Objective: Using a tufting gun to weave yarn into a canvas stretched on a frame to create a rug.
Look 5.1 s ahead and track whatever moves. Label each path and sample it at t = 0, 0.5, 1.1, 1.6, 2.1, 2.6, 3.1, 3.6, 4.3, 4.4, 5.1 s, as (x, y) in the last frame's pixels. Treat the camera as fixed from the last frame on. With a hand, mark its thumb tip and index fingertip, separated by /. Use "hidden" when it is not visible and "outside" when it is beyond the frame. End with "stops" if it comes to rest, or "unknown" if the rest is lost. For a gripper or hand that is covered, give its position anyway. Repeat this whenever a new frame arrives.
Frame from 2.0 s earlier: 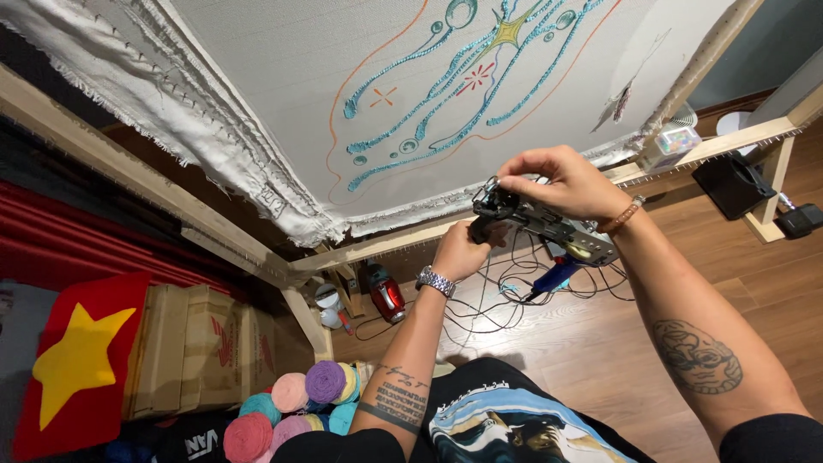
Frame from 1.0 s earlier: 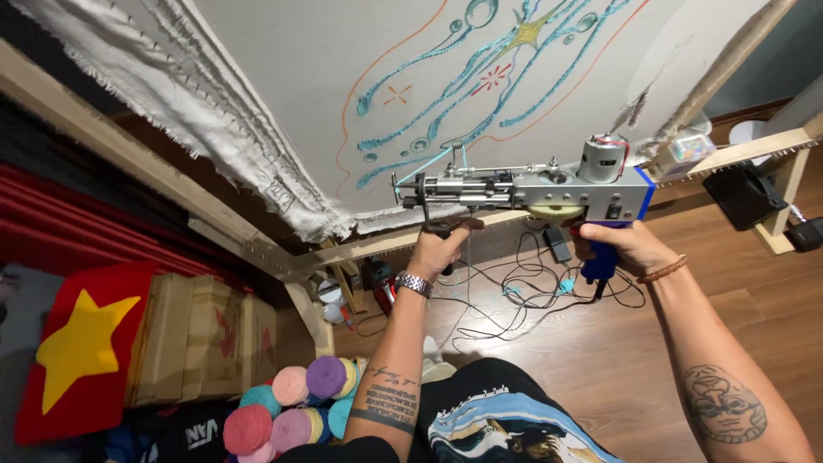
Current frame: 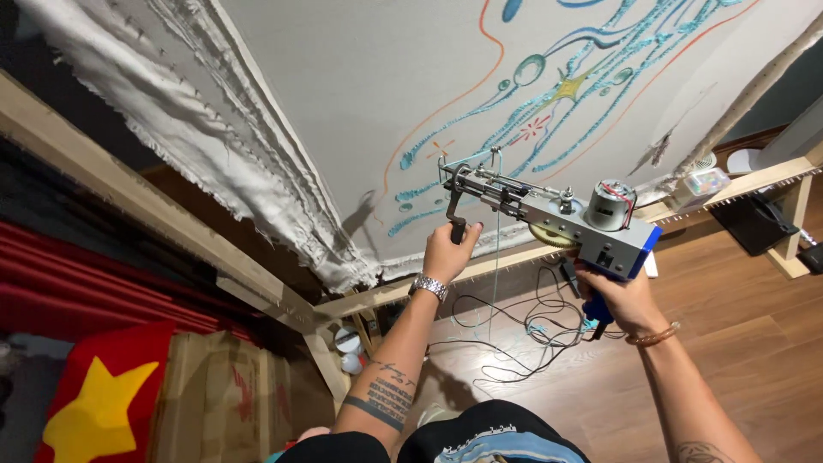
tufting gun with blue handle: (563, 225) (510, 226) (505, 223) (501, 222) (500, 217) (480, 214) (492, 230) (500, 230) (493, 221) (486, 215) (463, 199)
left hand: (475, 223)/(470, 241) (440, 213)/(428, 230) (436, 211)/(425, 229) (433, 209)/(418, 227) (432, 205)/(419, 222) (414, 193)/(399, 205) (418, 210)/(405, 219) (423, 209)/(408, 218) (416, 201)/(401, 210) (411, 197)/(396, 206) (389, 173)/(383, 179)
right hand: (572, 271)/(580, 271) (508, 271)/(512, 277) (497, 262)/(504, 268) (498, 264)/(500, 268) (494, 259)/(500, 257) (467, 254)/(471, 247) (485, 279)/(490, 277) (495, 279)/(492, 270) (481, 266)/(479, 261) (471, 261)/(470, 259) (440, 242)/(437, 232)

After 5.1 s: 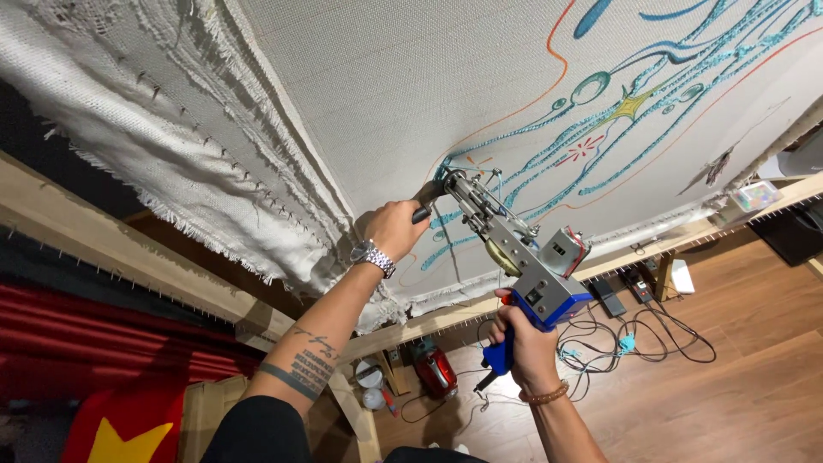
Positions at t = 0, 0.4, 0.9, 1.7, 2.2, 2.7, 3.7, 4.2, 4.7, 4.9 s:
tufting gun with blue handle: (519, 252) (517, 249) (522, 250) (530, 246) (538, 238) (542, 236) (547, 233) stops
left hand: (428, 220)/(419, 226) (431, 217)/(421, 221) (431, 214)/(421, 220) (434, 209)/(425, 214) (441, 206)/(431, 209) (441, 202)/(434, 208) (449, 196)/(438, 201) (450, 193)/(441, 199) stops
right hand: (501, 307)/(495, 293) (503, 302)/(499, 294) (503, 303)/(496, 289) (510, 299)/(507, 290) (519, 292)/(511, 279) (521, 290)/(511, 276) (525, 288)/(522, 277) (525, 285)/(519, 267) stops

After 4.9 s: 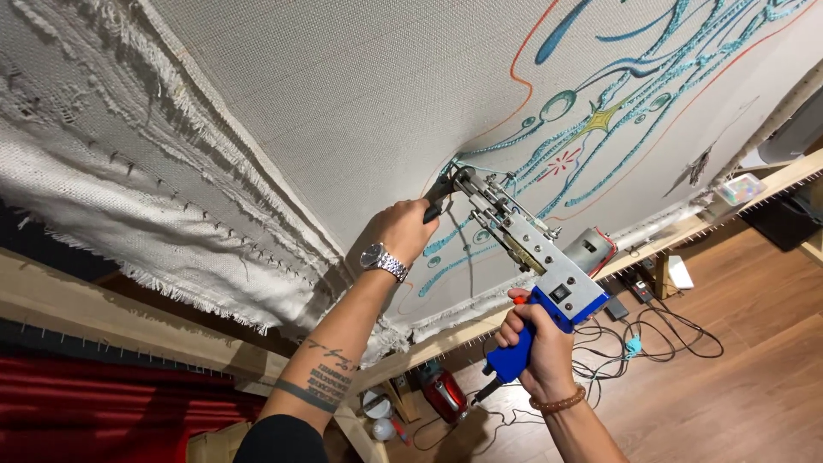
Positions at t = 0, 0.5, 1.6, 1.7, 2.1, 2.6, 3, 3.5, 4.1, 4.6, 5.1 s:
tufting gun with blue handle: (536, 247) (538, 250) (547, 247) (547, 246) (548, 246) (549, 246) (552, 246) (561, 245) (565, 243) (570, 243) (575, 240)
left hand: (436, 217)/(424, 224) (436, 215)/(426, 221) (447, 213)/(435, 217) (447, 213)/(435, 216) (449, 213)/(433, 219) (449, 211)/(436, 215) (452, 210)/(438, 216) (463, 210)/(444, 208) (466, 205)/(447, 204) stops
right hand: (515, 307)/(511, 294) (517, 307)/(510, 292) (524, 306)/(517, 288) (523, 306)/(518, 290) (524, 306)/(521, 289) (524, 305)/(523, 295) (526, 306)/(525, 295) (535, 302)/(534, 291) (538, 301)/(539, 291) (544, 299)/(537, 281) (551, 292)/(544, 277)

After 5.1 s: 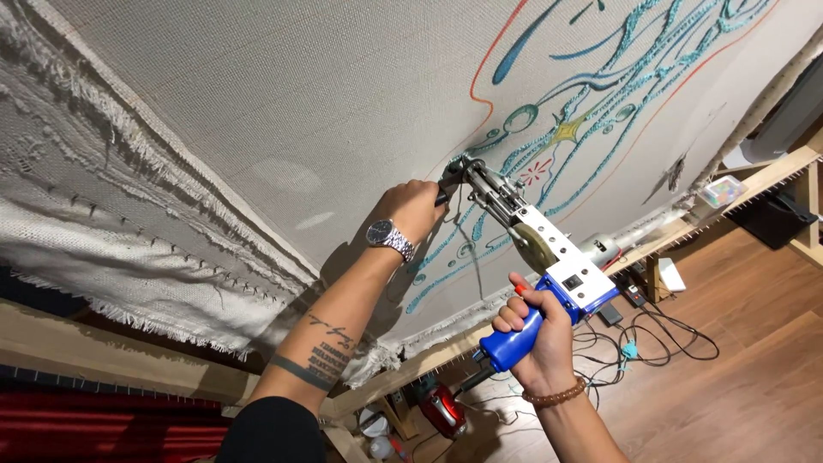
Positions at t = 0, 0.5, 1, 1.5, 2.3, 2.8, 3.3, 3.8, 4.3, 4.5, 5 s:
tufting gun with blue handle: (545, 240) (548, 241) (548, 239) (548, 236) (553, 232) (555, 231) (554, 233) (571, 234) (582, 229) (586, 226) (590, 226)
left hand: (445, 207)/(425, 208) (447, 208)/(429, 208) (450, 209)/(430, 209) (451, 206)/(430, 206) (454, 209)/(439, 207) (454, 206)/(441, 208) (457, 206)/(439, 210) (466, 205)/(450, 210) (475, 200)/(459, 206) (477, 199)/(462, 203) (482, 198)/(465, 200)
right hand: (521, 293)/(515, 278) (524, 296)/(516, 280) (524, 297)/(521, 288) (526, 291)/(525, 284) (533, 290)/(525, 276) (536, 290)/(531, 280) (539, 292)/(531, 281) (554, 290)/(541, 272) (567, 284)/(554, 274) (570, 283)/(578, 297) (577, 280)/(574, 284)

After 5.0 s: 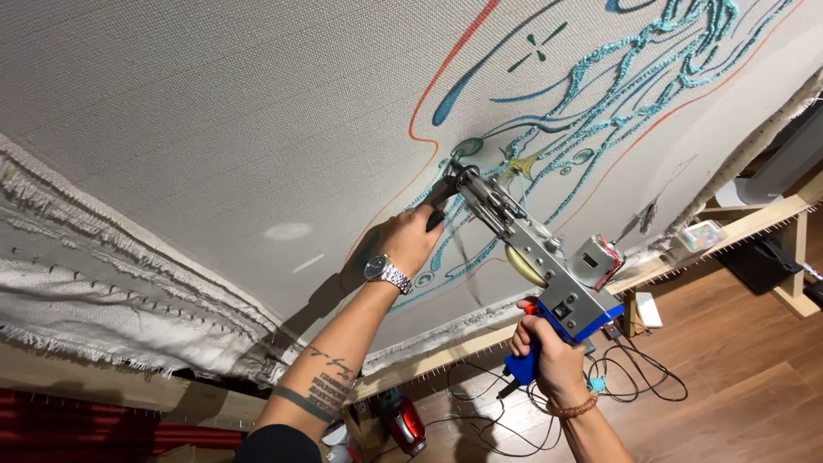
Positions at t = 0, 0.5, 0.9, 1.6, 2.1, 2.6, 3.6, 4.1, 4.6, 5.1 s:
tufting gun with blue handle: (545, 262) (563, 263) (618, 278) (682, 290) (711, 301) (699, 300) (664, 284) (689, 315) (691, 305) (696, 306)
left hand: (443, 224)/(427, 225) (461, 227)/(444, 244) (536, 254)/(501, 221) (565, 294)/(544, 246) (489, 219)/(476, 201) (443, 223)/(430, 235) (569, 313)/(551, 307) (586, 324)/(591, 332) (574, 323)/(583, 308) (574, 329)/(593, 338)
right hand: (526, 317)/(522, 321) (549, 325)/(559, 335) (626, 344)/(635, 340) (711, 369)/(717, 343) (735, 373)/(739, 368) (721, 371)/(726, 364) (716, 353)/(708, 346) (754, 385)/(736, 372) (758, 378)/(735, 362) (761, 375)/(751, 364)

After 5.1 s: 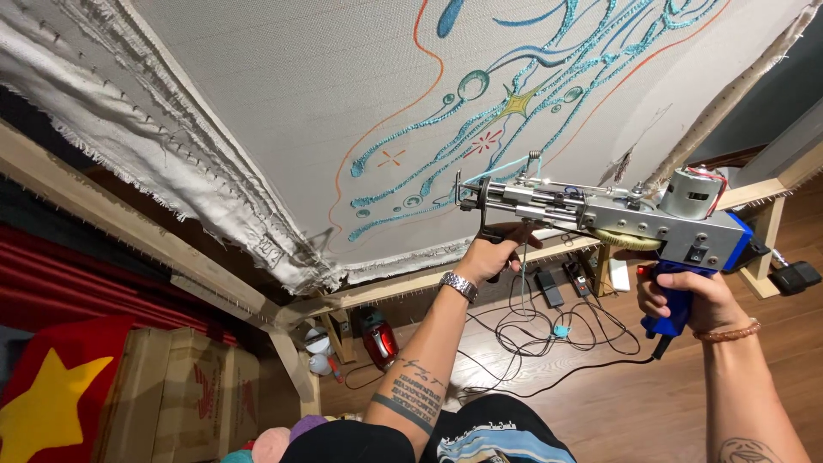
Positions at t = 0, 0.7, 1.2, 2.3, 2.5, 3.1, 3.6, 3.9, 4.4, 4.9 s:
tufting gun with blue handle: (624, 220) (622, 224) (625, 222) (621, 219) (611, 221) (592, 193) (396, 154) (437, 186) (459, 196) (504, 187)
light blue yarn strand: (523, 270) (523, 270) (523, 270) (523, 270) (523, 270) (534, 249) (598, 275) (614, 171) (573, 233) (434, 300)
small turquoise yarn ball: (561, 331) (561, 331) (561, 331) (561, 331) (561, 331) (561, 331) (561, 331) (569, 376) (560, 392) (560, 392)
left hand: (521, 234)/(537, 247) (532, 246)/(536, 252) (528, 238)/(531, 266) (529, 235)/(532, 226) (526, 233)/(530, 223) (511, 192)/(510, 188) (350, 169)/(349, 167) (393, 188)/(389, 200) (411, 199)/(416, 210) (437, 199)/(446, 203)
right hand: (662, 280)/(658, 273) (661, 282)/(644, 278) (667, 284)/(636, 280) (658, 281)/(652, 271) (658, 285)/(644, 269) (537, 314)/(536, 313) (729, 304)/(745, 290) (713, 170)/(725, 172) (638, 203)/(634, 175) (566, 253)/(555, 232)

